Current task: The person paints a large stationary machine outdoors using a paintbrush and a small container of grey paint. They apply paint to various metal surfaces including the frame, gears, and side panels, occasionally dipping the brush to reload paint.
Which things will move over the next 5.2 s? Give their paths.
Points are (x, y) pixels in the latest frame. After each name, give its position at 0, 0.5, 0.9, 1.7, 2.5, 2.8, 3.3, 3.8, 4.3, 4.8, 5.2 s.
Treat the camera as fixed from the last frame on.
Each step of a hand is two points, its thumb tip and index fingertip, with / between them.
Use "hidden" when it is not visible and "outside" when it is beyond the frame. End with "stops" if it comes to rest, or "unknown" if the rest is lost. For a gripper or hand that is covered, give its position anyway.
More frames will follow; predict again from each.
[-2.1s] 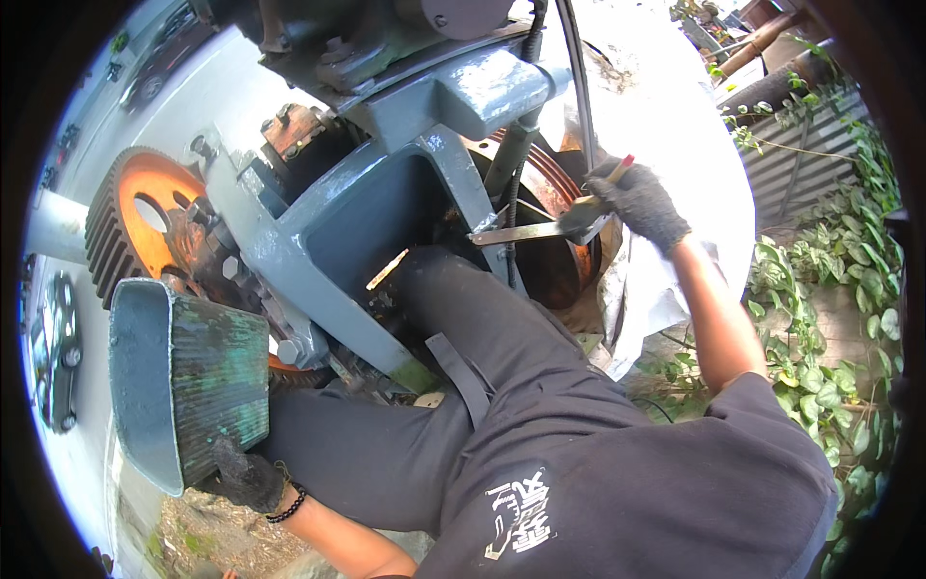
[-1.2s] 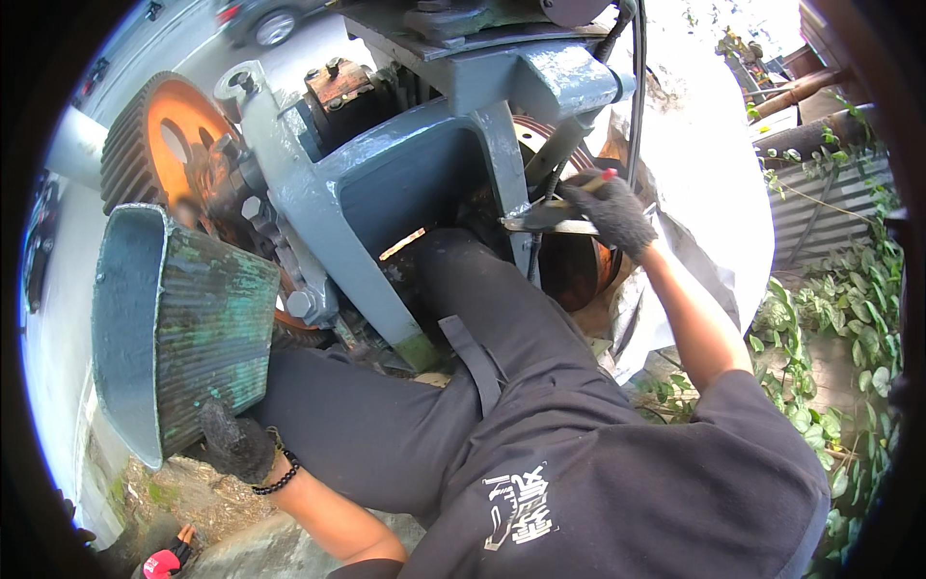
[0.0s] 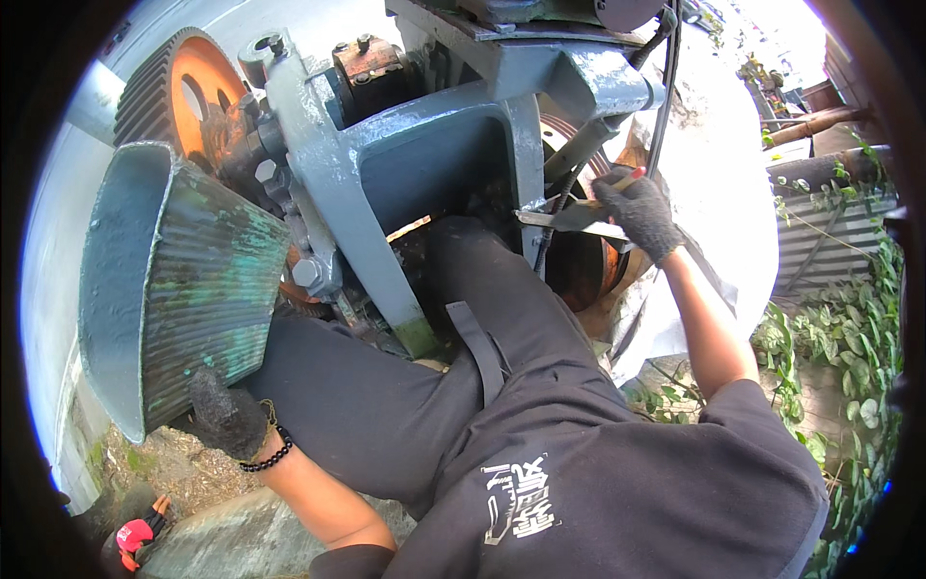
green ribbed paint container: (179, 287) (186, 273) (189, 265) (185, 275) (183, 269) (183, 270) (183, 275) (186, 273) (184, 271) stops
paintbrush with red-tipped handle: (598, 201) (594, 200) (568, 200) (526, 181) (551, 195) (550, 185) (544, 187) (581, 205) (562, 197) (566, 211) (567, 207)
left hand: (199, 366)/(177, 355) (209, 361)/(168, 355) (210, 346)/(164, 350) (195, 368)/(165, 362) (210, 368)/(162, 374) (205, 369)/(163, 372) (203, 364)/(175, 360) (204, 360)/(188, 353) (191, 363)/(176, 352) (203, 363)/(196, 353) (204, 356)/(188, 351)
right hand: (594, 186)/(597, 188) (593, 192)/(594, 191) (571, 192)/(569, 187) (518, 182)/(526, 176) (544, 189)/(547, 187) (547, 186)/(549, 178) (541, 186)/(541, 182) (581, 202)/(581, 200) (576, 199)/(582, 196) (571, 211)/(565, 204) (574, 209)/(569, 199)

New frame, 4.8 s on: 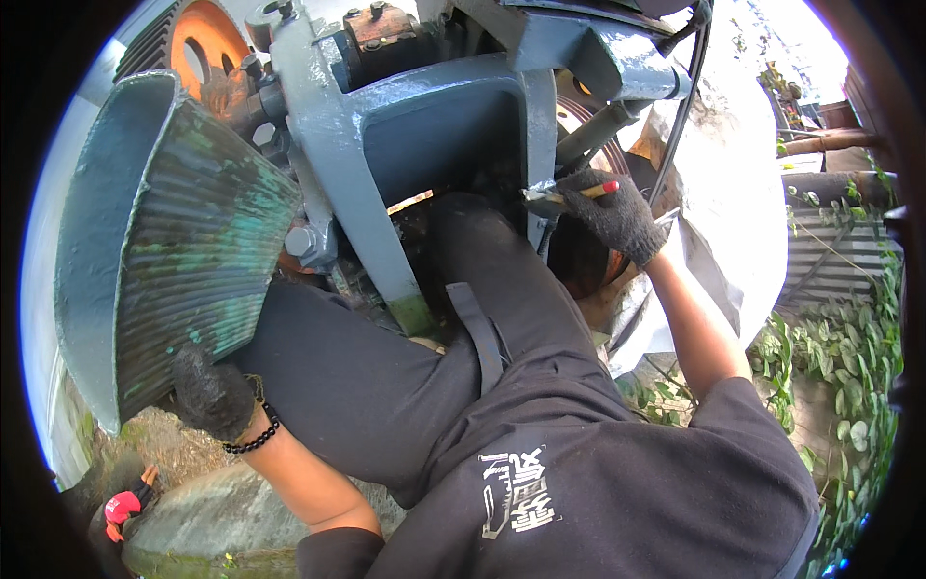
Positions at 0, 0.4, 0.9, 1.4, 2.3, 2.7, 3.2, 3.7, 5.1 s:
green ribbed paint container: (171, 243) (173, 237) (173, 241) (166, 252) (164, 257) (167, 255) (169, 257) (165, 261) (163, 265)
paintbrush with red-tipped handle: (570, 195) (571, 191) (591, 190) (669, 204) (664, 183) (675, 184) (658, 172) (632, 173) (655, 186)
left hand: (187, 340)/(180, 329) (187, 332)/(171, 327) (180, 326)/(170, 320) (177, 337)/(154, 322) (182, 335)/(173, 331) (181, 337)/(169, 327) (186, 350)/(168, 329) (182, 356)/(165, 334) (192, 353)/(173, 336)
right hand: (575, 196)/(569, 188) (578, 194)/(574, 183) (597, 185)/(595, 181) (667, 191)/(664, 188) (671, 170)/(674, 169) (675, 168)/(677, 168) (653, 162)/(650, 158) (628, 174)/(624, 163) (659, 168)/(657, 173)

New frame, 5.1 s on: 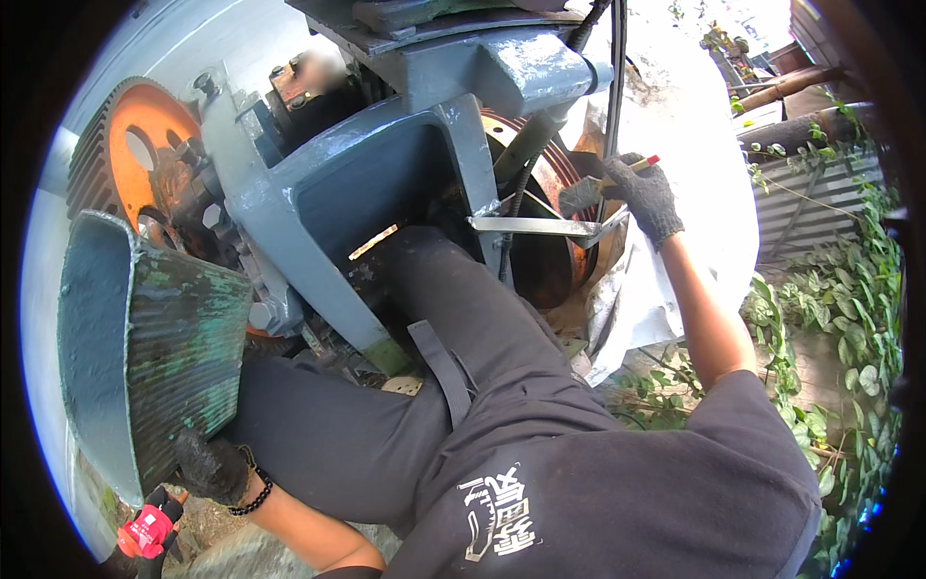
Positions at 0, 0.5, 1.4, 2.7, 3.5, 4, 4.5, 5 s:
paintbrush with red-tipped handle: (608, 182) (573, 172) (559, 171) (523, 206) (535, 196) (521, 182) (529, 187) (531, 196)
right hand: (607, 163)/(608, 168) (577, 156)/(579, 163) (553, 163)/(564, 162) (515, 212)/(513, 202) (535, 194)/(527, 184) (524, 192)/(516, 185) (534, 190)/(525, 184) (532, 195)/(520, 189)

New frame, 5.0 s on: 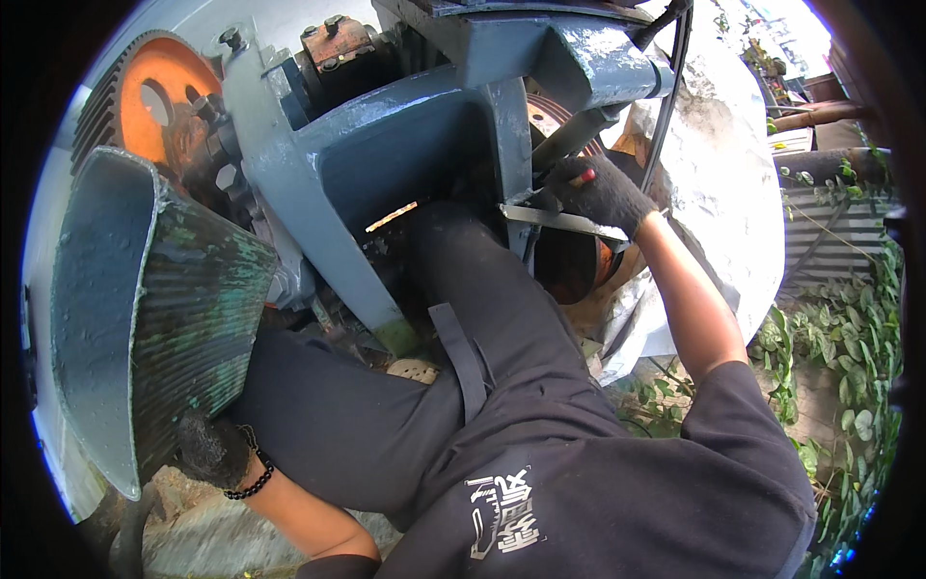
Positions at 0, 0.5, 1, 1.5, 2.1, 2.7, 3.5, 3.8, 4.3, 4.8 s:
paintbrush with red-tipped handle: (558, 190) (566, 188) (550, 189) (539, 169) (547, 180) (556, 184) (554, 175) (601, 189) (551, 266) (543, 265)
right hand: (559, 189)/(548, 181) (570, 196)/(555, 185) (559, 193)/(548, 183) (538, 172)/(526, 159) (544, 193)/(532, 182) (566, 184)/(550, 172) (562, 179)/(552, 164) (604, 197)/(593, 180) (557, 282)/(549, 259) (541, 281)/(535, 255)

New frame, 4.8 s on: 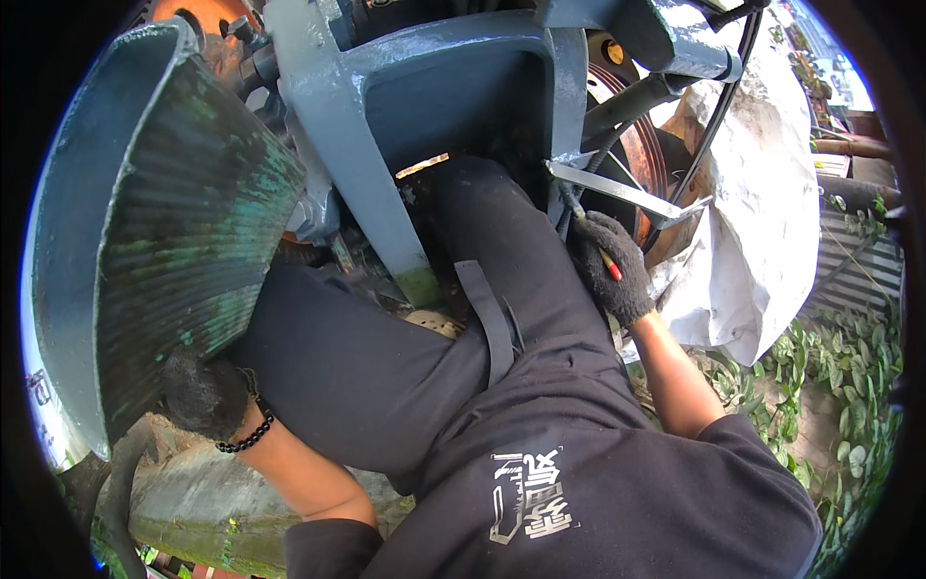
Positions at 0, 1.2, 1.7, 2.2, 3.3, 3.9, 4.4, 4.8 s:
green ribbed paint container: (159, 229) (158, 234) (158, 236) (154, 249) (141, 267) (136, 261) stops
paintbrush with red-tipped handle: (587, 230) (573, 226) (574, 233) (579, 231) (597, 247) (575, 225) (577, 226) (601, 264)
left hand: (182, 335)/(159, 332) (182, 339)/(147, 336) (188, 336)/(154, 332) (184, 339)/(155, 343) (188, 322)/(139, 333) (160, 314)/(129, 312) (168, 313)/(121, 316) (147, 316)/(115, 311)
right hand: (583, 246)/(581, 218) (572, 237)/(563, 215) (580, 248)/(571, 226) (576, 234)/(571, 217) (593, 261)/(589, 246) (573, 237)/(564, 220) (578, 241)/(568, 225) (599, 268)/(596, 258)

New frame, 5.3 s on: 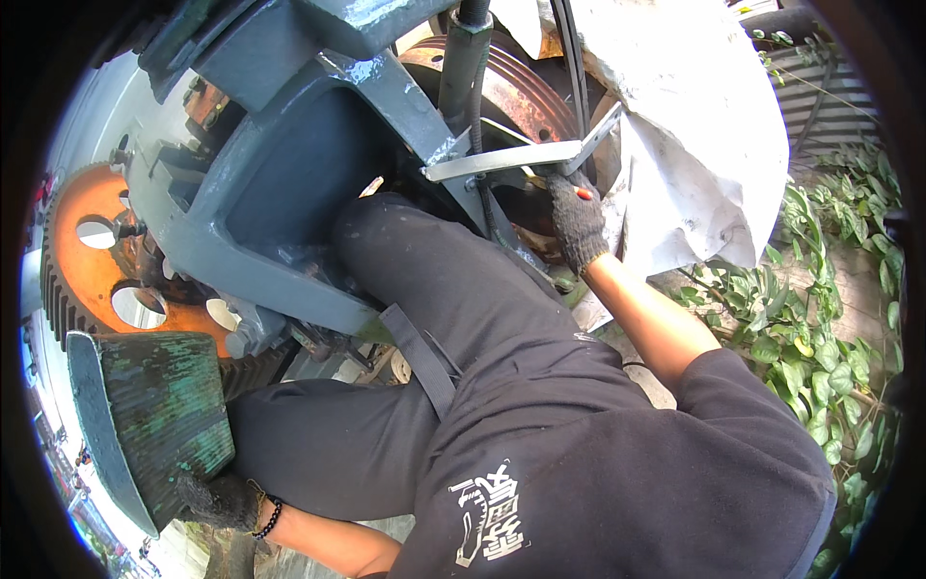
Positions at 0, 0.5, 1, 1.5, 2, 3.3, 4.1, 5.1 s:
green ribbed paint container: (152, 424) (152, 422) (149, 422) (145, 425) (153, 425) (160, 406) (176, 408) (187, 385)
paintbrush with red-tipped handle: (553, 182) (542, 181) (531, 230) (524, 181) (526, 188) (679, 185) (601, 191) (638, 158)
left hand: (169, 473)/(143, 473) (170, 471)/(141, 468) (179, 463)/(158, 457) (177, 449)/(147, 461) (194, 459)/(172, 465) (211, 477)/(185, 474) (221, 453)/(200, 456) (231, 436)/(206, 433)
right hand: (542, 181)/(534, 174) (533, 179)/(525, 172) (535, 238)/(531, 233) (531, 205)/(519, 189) (527, 210)/(520, 193) (697, 179)/(673, 146) (606, 211)/(579, 166) (639, 125)/(583, 73)

